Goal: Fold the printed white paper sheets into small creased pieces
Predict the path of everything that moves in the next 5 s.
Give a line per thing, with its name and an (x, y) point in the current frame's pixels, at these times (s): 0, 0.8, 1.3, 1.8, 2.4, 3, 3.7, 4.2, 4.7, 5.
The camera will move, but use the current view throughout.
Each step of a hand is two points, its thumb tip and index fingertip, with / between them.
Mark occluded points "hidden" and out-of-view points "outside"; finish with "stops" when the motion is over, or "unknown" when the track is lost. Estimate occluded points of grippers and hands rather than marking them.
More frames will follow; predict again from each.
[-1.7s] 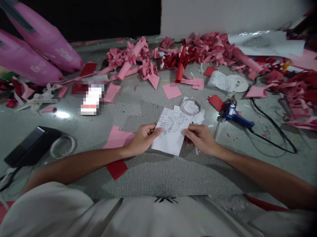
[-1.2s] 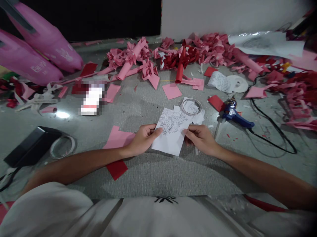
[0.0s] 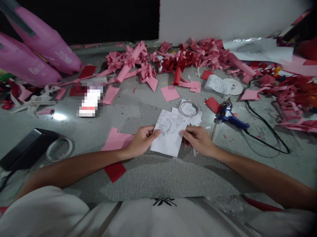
printed white paper sheet: (169, 133) (169, 133) (168, 135) (170, 137) (162, 142) (162, 143) (162, 142) (162, 143) (153, 135) (148, 132)
left hand: (163, 130)/(161, 137) (163, 130)/(161, 137) (160, 134)/(154, 115) (162, 142)/(167, 130) (164, 141)/(162, 130) (165, 146)/(169, 129) (165, 145)/(168, 128) (164, 145)/(169, 129) (157, 145)/(170, 135) (160, 142)/(169, 137)
right hand: (180, 131)/(184, 141) (180, 132)/(184, 142) (179, 133)/(183, 143) (180, 132)/(182, 132) (176, 140)/(171, 136) (178, 138)/(172, 130) (178, 137)/(172, 130) (180, 135)/(174, 129) (178, 136)/(170, 129) (177, 143)/(168, 137)

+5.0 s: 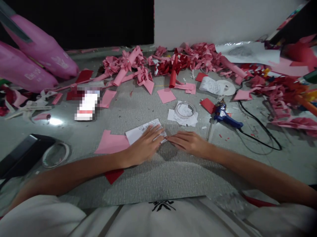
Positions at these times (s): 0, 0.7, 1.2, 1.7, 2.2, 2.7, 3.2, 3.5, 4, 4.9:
printed white paper sheet: (146, 134) (146, 134) (145, 134) (146, 132) (144, 133) (145, 133) (145, 133) (145, 133) (150, 134) (159, 142)
left hand: (157, 144)/(166, 138) (159, 143)/(166, 138) (158, 143)/(167, 136) (159, 144)/(167, 138) (158, 144)/(166, 138) (159, 143)/(166, 138) (159, 144)/(167, 139) (158, 144)/(167, 139) (159, 141)/(155, 121) (160, 144)/(160, 126)
right hand: (174, 144)/(166, 138) (175, 143)/(164, 137) (172, 142)/(164, 138) (172, 142)/(164, 137) (170, 140)/(163, 136) (172, 137)/(167, 134) (178, 133)/(170, 130) (174, 135)/(170, 132) (174, 136)/(169, 134) (170, 143)/(159, 134)

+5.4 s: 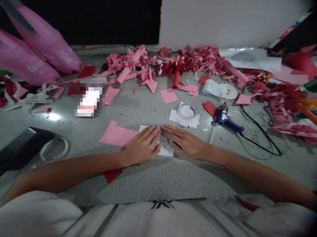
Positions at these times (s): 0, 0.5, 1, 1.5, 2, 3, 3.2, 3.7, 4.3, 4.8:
printed white paper sheet: (160, 142) (163, 142) (163, 143) (162, 142) (162, 142) (163, 142) (164, 142) (170, 142) (170, 123) (176, 140)
left hand: (160, 144)/(162, 132) (162, 146)/(163, 134) (161, 145)/(163, 133) (152, 136)/(151, 136) (152, 137)/(153, 131) (155, 139)/(157, 129) (158, 138)/(151, 126) (163, 144)/(165, 134) (151, 131)/(156, 119) (164, 157)/(173, 139)
right hand: (171, 143)/(161, 133) (171, 143)/(163, 134) (170, 143)/(164, 136) (173, 141)/(170, 139) (174, 141)/(167, 135) (176, 143)/(169, 136) (176, 141)/(175, 136) (183, 138)/(174, 129) (184, 152)/(182, 147) (189, 121)/(179, 121)

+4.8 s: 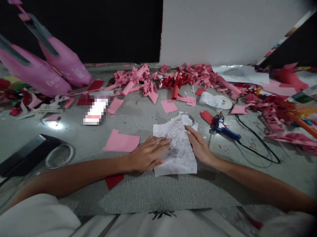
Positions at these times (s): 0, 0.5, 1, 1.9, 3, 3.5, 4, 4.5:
printed white paper sheet: (176, 147) (169, 141) (166, 127) (171, 142) (171, 132) (170, 141) (168, 149) (177, 141)
left hand: (165, 163)/(173, 146) (165, 151)/(161, 126) (157, 139)/(157, 124) (162, 157)/(170, 152) (159, 148)/(166, 145) (158, 148)/(164, 142) (156, 155)/(160, 156) (150, 144)/(153, 143)
right hand: (188, 129)/(178, 129) (181, 134)/(178, 120) (184, 128)/(186, 114) (175, 162)/(165, 159) (188, 131)/(182, 132) (188, 133)/(184, 128) (179, 134)/(179, 132) (187, 131)/(189, 132)

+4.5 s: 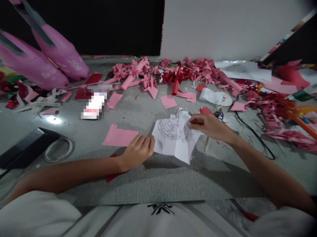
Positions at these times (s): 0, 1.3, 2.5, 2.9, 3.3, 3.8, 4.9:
printed white paper sheet: (176, 137) (166, 147) (165, 142) (164, 138) (175, 138) (177, 157) (179, 161)
torn half of printed white paper: hidden hidden hidden hidden (152, 137) (153, 147) (157, 160)
left hand: (149, 139)/(152, 138) (162, 149)/(166, 135) (164, 151)/(165, 130) (165, 152)/(164, 128) (164, 150)/(164, 126) (164, 150)/(165, 134) (166, 138)/(166, 140)
right hand: (187, 127)/(188, 128) (170, 152)/(164, 132) (169, 154)/(166, 131) (169, 150)/(168, 129) (170, 152)/(169, 130) (173, 150)/(167, 139) (167, 141)/(167, 143)

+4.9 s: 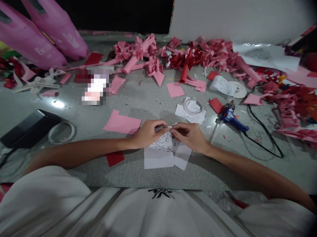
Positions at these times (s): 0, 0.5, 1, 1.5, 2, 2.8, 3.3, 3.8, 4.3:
printed white paper sheet: (182, 151) (180, 152) (182, 152) (185, 146) (186, 147) (182, 112) (171, 116) (174, 125) (174, 126)
torn half of printed white paper: (159, 149) (157, 151) (158, 154) (162, 147) (162, 139) (162, 135) (171, 144) stops
left hand: (171, 128)/(170, 130) (169, 130)/(169, 133) (169, 132)/(169, 136) (167, 123)/(167, 127) (158, 122)/(162, 114) (169, 131)/(172, 112) (173, 139)/(174, 111) (172, 134)/(176, 129) (170, 125)/(171, 132)
right hand: (172, 131)/(170, 133) (172, 132)/(171, 132) (173, 132)/(170, 134) (187, 121)/(187, 124) (184, 133)/(182, 123) (192, 116)/(192, 112) (176, 134)/(165, 125) (179, 130)/(177, 129) (181, 122)/(182, 126)

